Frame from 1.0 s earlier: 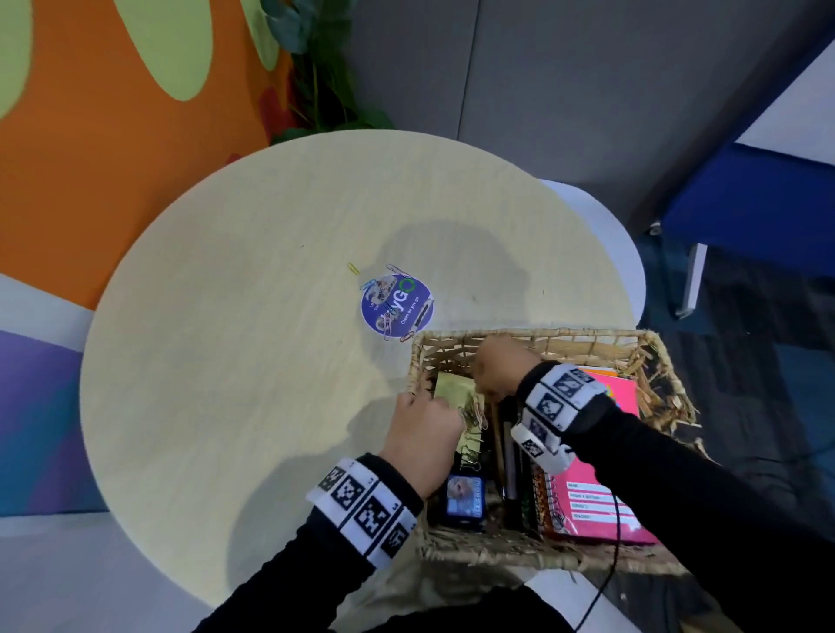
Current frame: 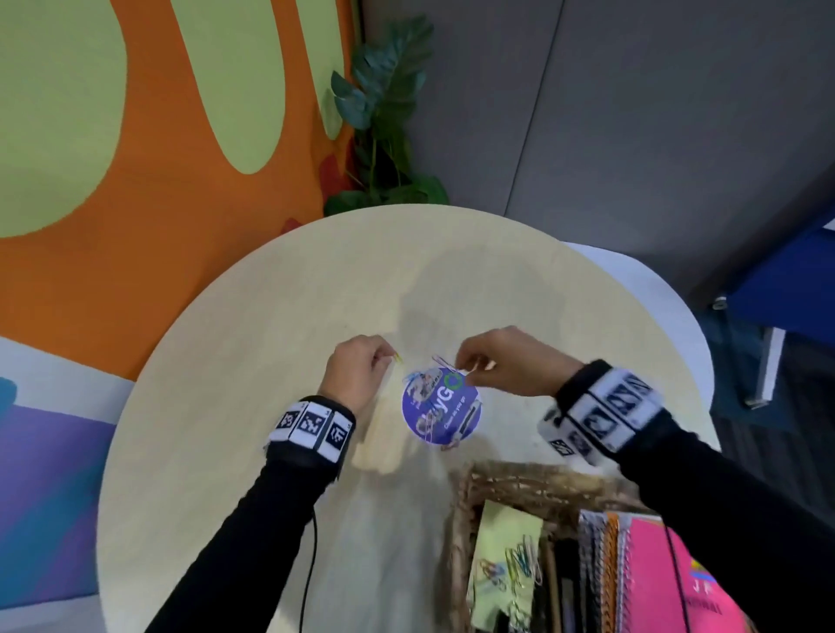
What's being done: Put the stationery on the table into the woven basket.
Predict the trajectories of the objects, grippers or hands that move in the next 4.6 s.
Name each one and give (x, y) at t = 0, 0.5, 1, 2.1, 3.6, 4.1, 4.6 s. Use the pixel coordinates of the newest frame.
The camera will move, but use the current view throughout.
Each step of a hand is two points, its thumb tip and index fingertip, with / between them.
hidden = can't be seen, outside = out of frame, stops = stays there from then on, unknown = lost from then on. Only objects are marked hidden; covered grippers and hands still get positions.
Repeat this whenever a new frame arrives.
dark paper clip: (414, 375) (437, 366) (466, 357) hidden hidden hidden hidden
left hand: (387, 359)/(391, 358) (391, 356)/(398, 353) (397, 351)/(397, 354) outside/(511, 621) (411, 429)/(410, 437) (404, 441)/(404, 444) (423, 449)/(417, 448)
right hand: (463, 376)/(456, 370) (415, 369)/(416, 371) (481, 364)/(481, 366) (571, 546)/(586, 549) (436, 394)/(450, 392) (430, 407)/(437, 394) (516, 472)/(507, 472)

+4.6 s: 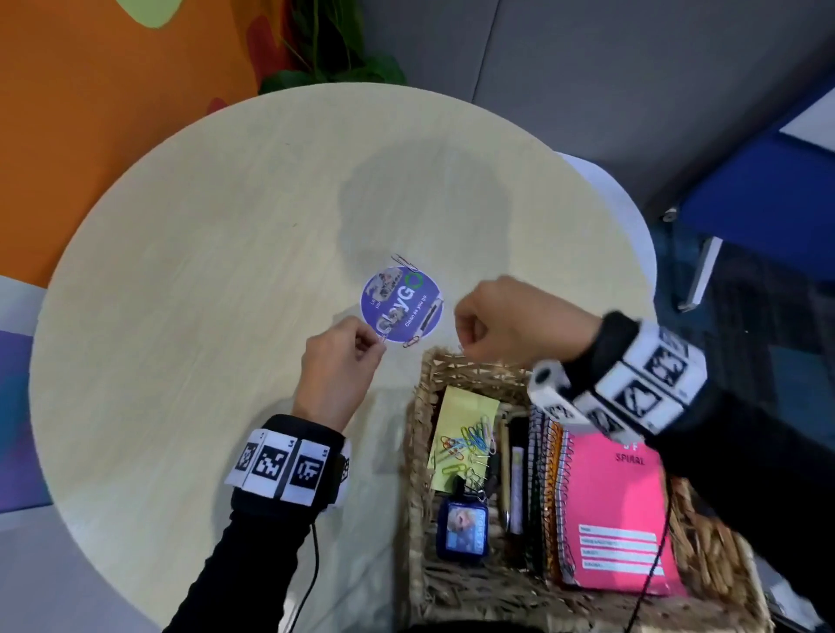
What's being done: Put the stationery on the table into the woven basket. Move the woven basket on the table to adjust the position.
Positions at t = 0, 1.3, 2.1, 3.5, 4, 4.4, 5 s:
woven basket: (568, 496) (568, 496) (568, 496) (568, 496) (568, 496) (546, 480) (528, 461)
white paper clip: (403, 262) (403, 262) (403, 262) (533, 424) hidden hidden hidden
left hand: (382, 342)/(376, 341) (470, 386)/(479, 383) (407, 331)/(406, 335) (457, 462)/(455, 456) (396, 464)/(411, 451) (437, 477)/(414, 444) (389, 499)/(375, 499)
right hand: (476, 355)/(467, 356) (552, 463)/(557, 461) (432, 239)/(431, 242) (541, 433)/(536, 426) (479, 438)/(482, 431) (731, 492)/(747, 496) (712, 565)/(712, 563)

